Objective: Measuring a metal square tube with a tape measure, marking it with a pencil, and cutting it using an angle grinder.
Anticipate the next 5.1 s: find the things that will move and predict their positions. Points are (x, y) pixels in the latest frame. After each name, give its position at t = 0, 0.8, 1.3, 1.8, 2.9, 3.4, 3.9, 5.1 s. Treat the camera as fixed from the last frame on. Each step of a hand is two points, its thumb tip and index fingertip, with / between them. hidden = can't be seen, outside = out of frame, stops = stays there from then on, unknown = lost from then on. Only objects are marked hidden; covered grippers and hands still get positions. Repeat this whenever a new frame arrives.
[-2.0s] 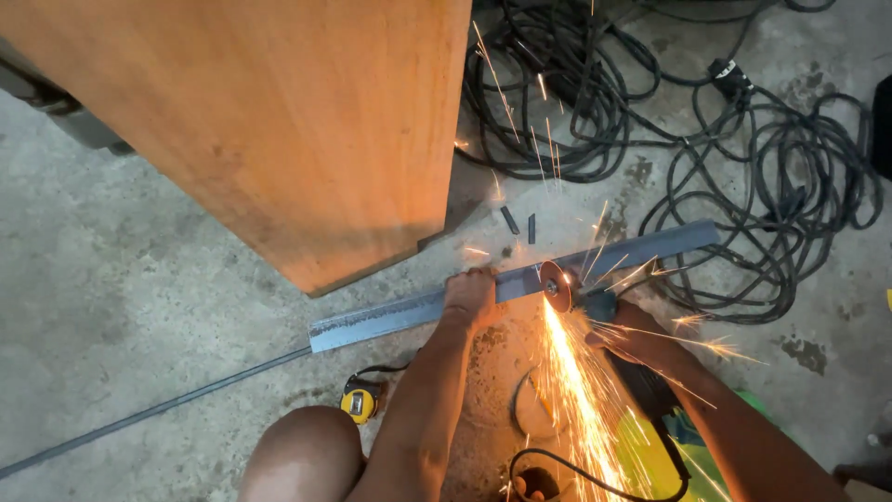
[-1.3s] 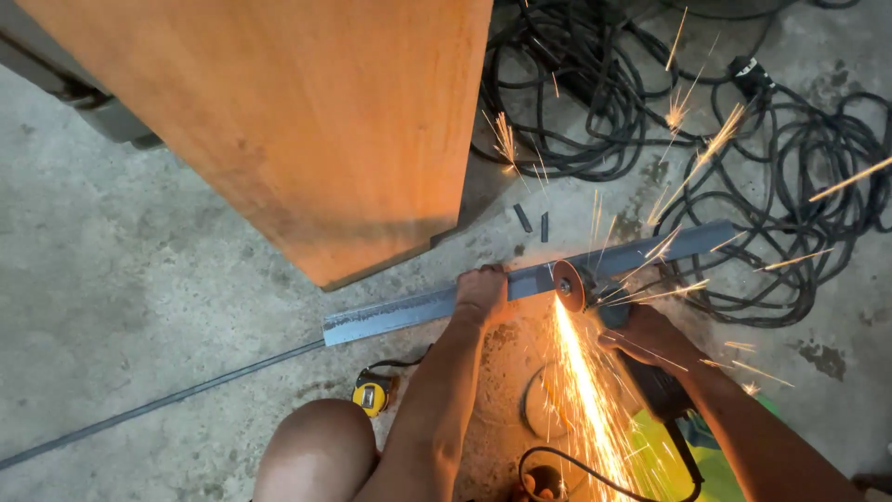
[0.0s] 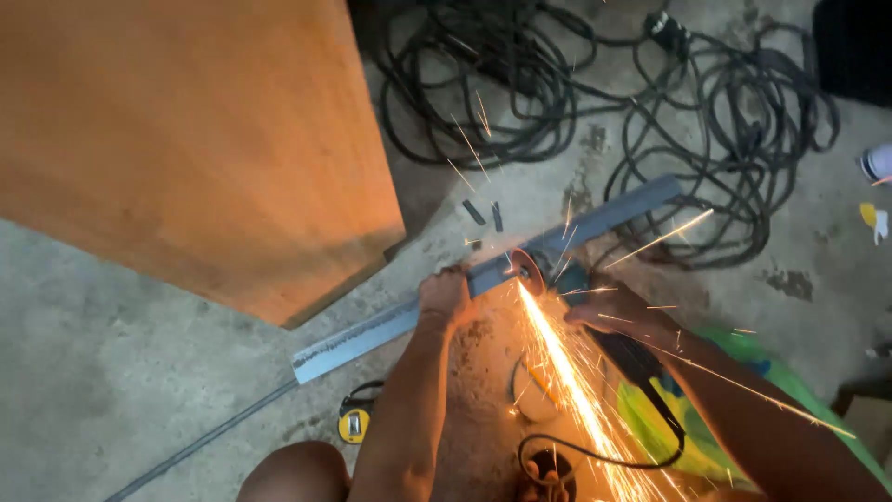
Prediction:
left hand: (461, 286)/(458, 277) (467, 295)/(461, 284) (464, 294)/(458, 284) (473, 300)/(456, 280) (481, 302)/(459, 281) (482, 302)/(450, 281) (478, 305)/(453, 283) (473, 304)/(450, 285)
right hand: (565, 317)/(576, 321) (564, 338)/(585, 322) (571, 322)/(577, 315) (554, 317)/(569, 303) (561, 326)/(576, 302) (565, 322)/(578, 299) (562, 328)/(580, 308) (563, 322)/(576, 309)

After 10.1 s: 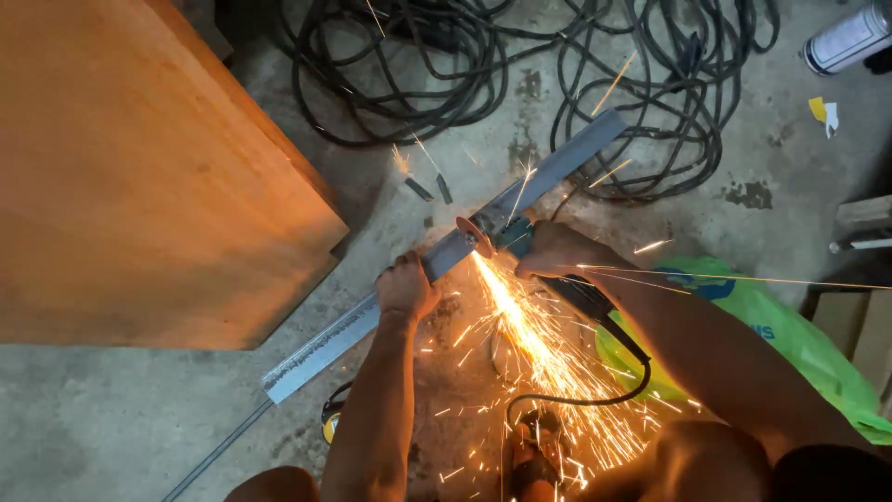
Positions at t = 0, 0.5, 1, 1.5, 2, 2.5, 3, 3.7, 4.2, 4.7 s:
right hand: (523, 273)/(534, 261) (512, 267)/(523, 255) (505, 270)/(523, 241) (505, 269)/(527, 231) (513, 274)/(528, 256) (519, 277)/(534, 255) (512, 270)/(527, 258) (505, 269)/(523, 255) (515, 275)/(536, 262) (512, 266)/(528, 228)

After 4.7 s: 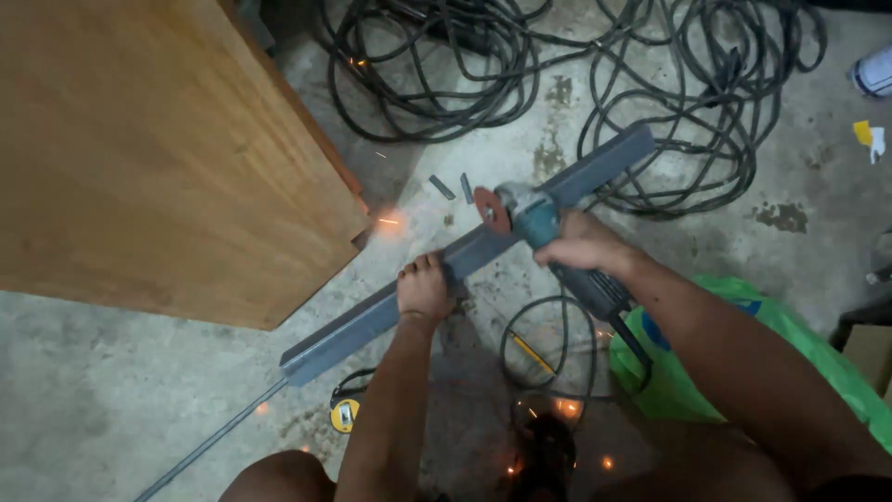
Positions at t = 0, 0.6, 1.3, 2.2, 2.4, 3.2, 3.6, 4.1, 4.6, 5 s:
teal and black angle grinder: (539, 226) (562, 243) (566, 255) (558, 256) (557, 253) (549, 245) (548, 241) (542, 238) stops
left hand: (443, 285)/(432, 263) (447, 297)/(431, 267) (441, 282)/(432, 263) (453, 280)/(431, 262) (444, 276)/(432, 262) (446, 276)/(433, 260) (452, 279)/(432, 260) (460, 283)/(432, 263) stops
right hand: (530, 269)/(549, 233) (554, 279)/(574, 239) (564, 298)/(579, 261) (550, 300)/(562, 273) (537, 296)/(549, 271) (542, 285)/(554, 272) (540, 283)/(556, 263) (528, 275)/(552, 257) (533, 282)/(548, 257) (528, 280)/(544, 247)

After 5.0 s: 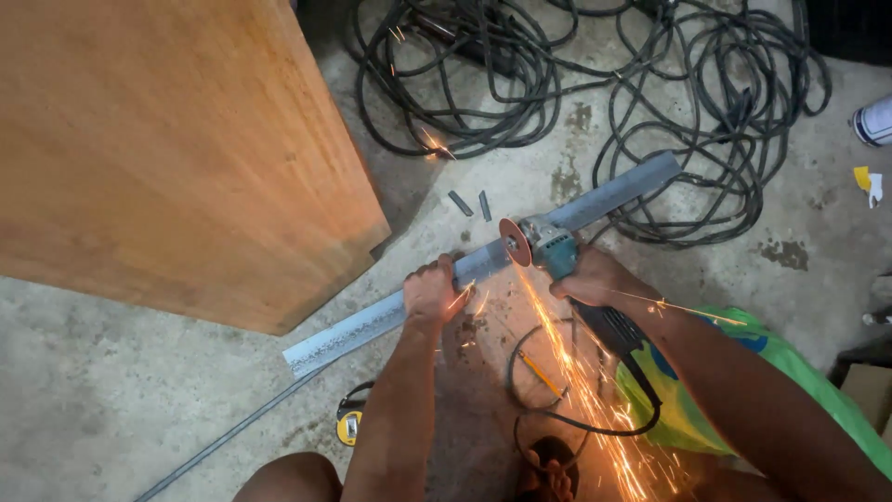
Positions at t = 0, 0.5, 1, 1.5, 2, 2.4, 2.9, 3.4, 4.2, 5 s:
teal and black angle grinder: (559, 255) (555, 250) (566, 266) stops
left hand: (473, 299)/(447, 275) (476, 294)/(446, 272) (472, 292)/(449, 272) (468, 294)/(448, 274) (462, 293)/(447, 277) stops
right hand: (547, 299)/(561, 268) (547, 291)/(563, 262) (559, 304)/(573, 287) (559, 301)/(570, 296) (552, 308)/(577, 294) (558, 312)/(575, 296) (560, 306)/(573, 293) (563, 310)/(574, 296) stops

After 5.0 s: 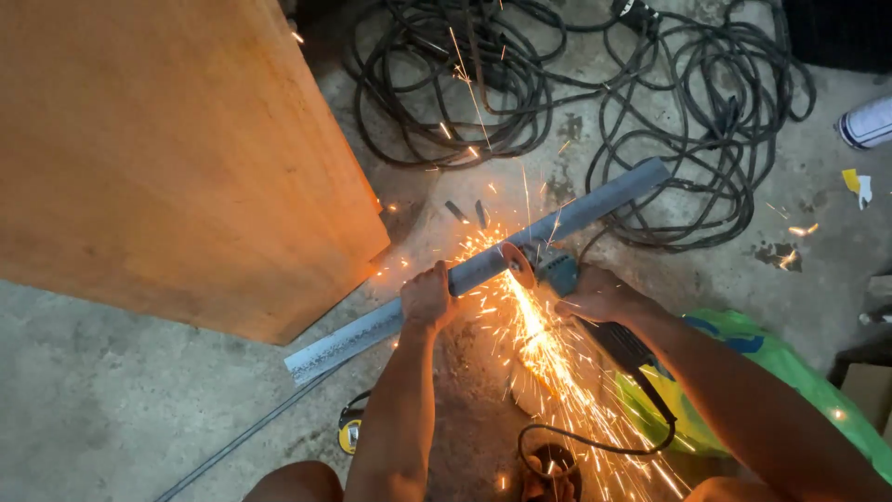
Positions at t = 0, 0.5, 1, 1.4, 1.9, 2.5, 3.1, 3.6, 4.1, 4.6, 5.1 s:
right hand: (557, 317)/(567, 307) (560, 320)/(569, 300) (548, 306)/(563, 284) (551, 306)/(562, 272) (549, 311)/(566, 275) (555, 307)/(566, 287) (550, 311)/(567, 299) (555, 304)/(564, 295) (556, 312)/(571, 295) (543, 303)/(561, 283) (552, 306)/(564, 294)

